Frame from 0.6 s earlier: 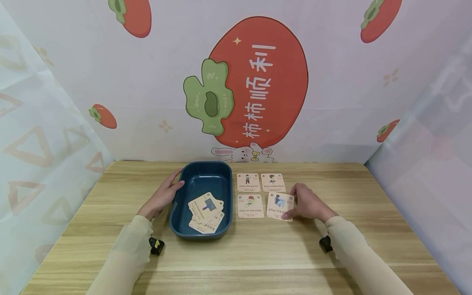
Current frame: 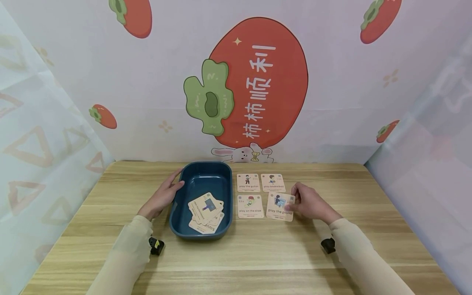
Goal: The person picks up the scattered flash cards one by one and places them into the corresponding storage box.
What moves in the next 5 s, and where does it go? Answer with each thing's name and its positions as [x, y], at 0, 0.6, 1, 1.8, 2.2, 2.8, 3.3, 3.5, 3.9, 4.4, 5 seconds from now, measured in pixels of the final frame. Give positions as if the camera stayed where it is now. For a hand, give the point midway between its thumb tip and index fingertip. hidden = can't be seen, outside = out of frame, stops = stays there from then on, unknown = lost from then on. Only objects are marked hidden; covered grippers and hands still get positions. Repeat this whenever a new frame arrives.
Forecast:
"play the piano" flash card: [280, 206] [280, 206] [282, 203] [280, 200] [278, 194] [272, 189] [266, 185] [262, 186] [252, 187] [240, 189] [228, 194]
right hand: [290, 203] [292, 202] [291, 201] [290, 198] [288, 194] [282, 189] [277, 187] [272, 187] [262, 188] [250, 188] [237, 192]

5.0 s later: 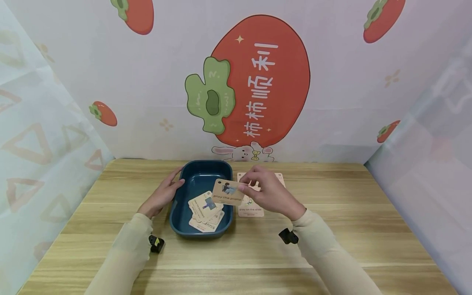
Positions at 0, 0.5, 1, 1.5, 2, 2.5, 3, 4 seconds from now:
"play the piano" flash card: [229, 193] [221, 199] [219, 201] [216, 207] [214, 212] stops
right hand: [238, 191] [231, 197] [227, 198] [223, 204] [221, 211] [222, 212] [224, 209] [240, 203]

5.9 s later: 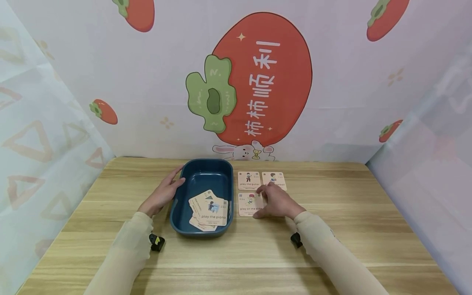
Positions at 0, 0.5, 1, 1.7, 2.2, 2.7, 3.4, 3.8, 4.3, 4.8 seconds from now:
"play on the slide" flash card: [251, 205] [251, 205] [252, 205] [253, 204] [254, 203] [256, 202] [257, 196] [256, 190] [253, 185] [244, 185]
right hand: [255, 207] [256, 207] [257, 205] [261, 203] [261, 202] [264, 200] [267, 192] [266, 187] [264, 183] [254, 182]

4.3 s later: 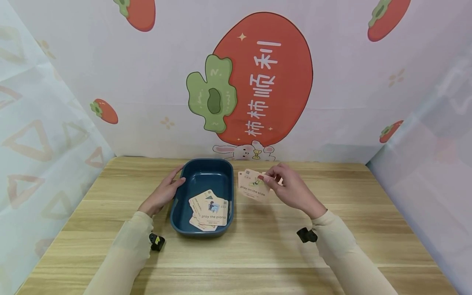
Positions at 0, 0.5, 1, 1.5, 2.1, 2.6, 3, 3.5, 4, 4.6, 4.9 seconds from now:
"play on the slide" flash card: [254, 185] [244, 185] [231, 187] [221, 193] [218, 199] [218, 203] [214, 215] stops
right hand: [264, 183] [254, 182] [240, 183] [230, 188] [226, 194] [224, 200] [224, 202] [227, 201] [238, 197] [250, 195] [257, 193]

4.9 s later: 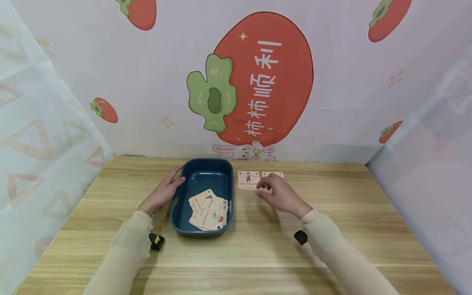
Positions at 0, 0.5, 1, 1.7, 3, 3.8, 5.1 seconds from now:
"play basketball" flash card: [273, 175] [273, 175] [273, 175] [273, 175] [276, 181] [278, 180] [281, 183]
right hand: [257, 192] [266, 189] [272, 187] [277, 185] [279, 182] [285, 180] [289, 184]

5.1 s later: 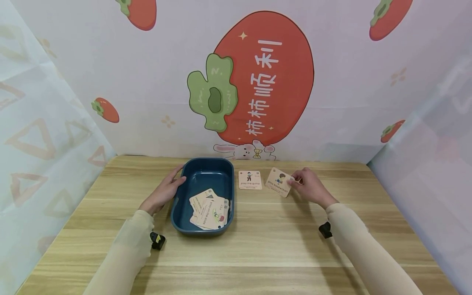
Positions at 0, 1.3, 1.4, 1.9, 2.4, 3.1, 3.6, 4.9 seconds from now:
"play basketball" flash card: [280, 182] [261, 179] [259, 179] [249, 181] [240, 180] [227, 189] [219, 195] [216, 208]
right hand: [290, 183] [273, 181] [272, 181] [261, 183] [252, 183] [238, 188] [229, 192] [224, 206]

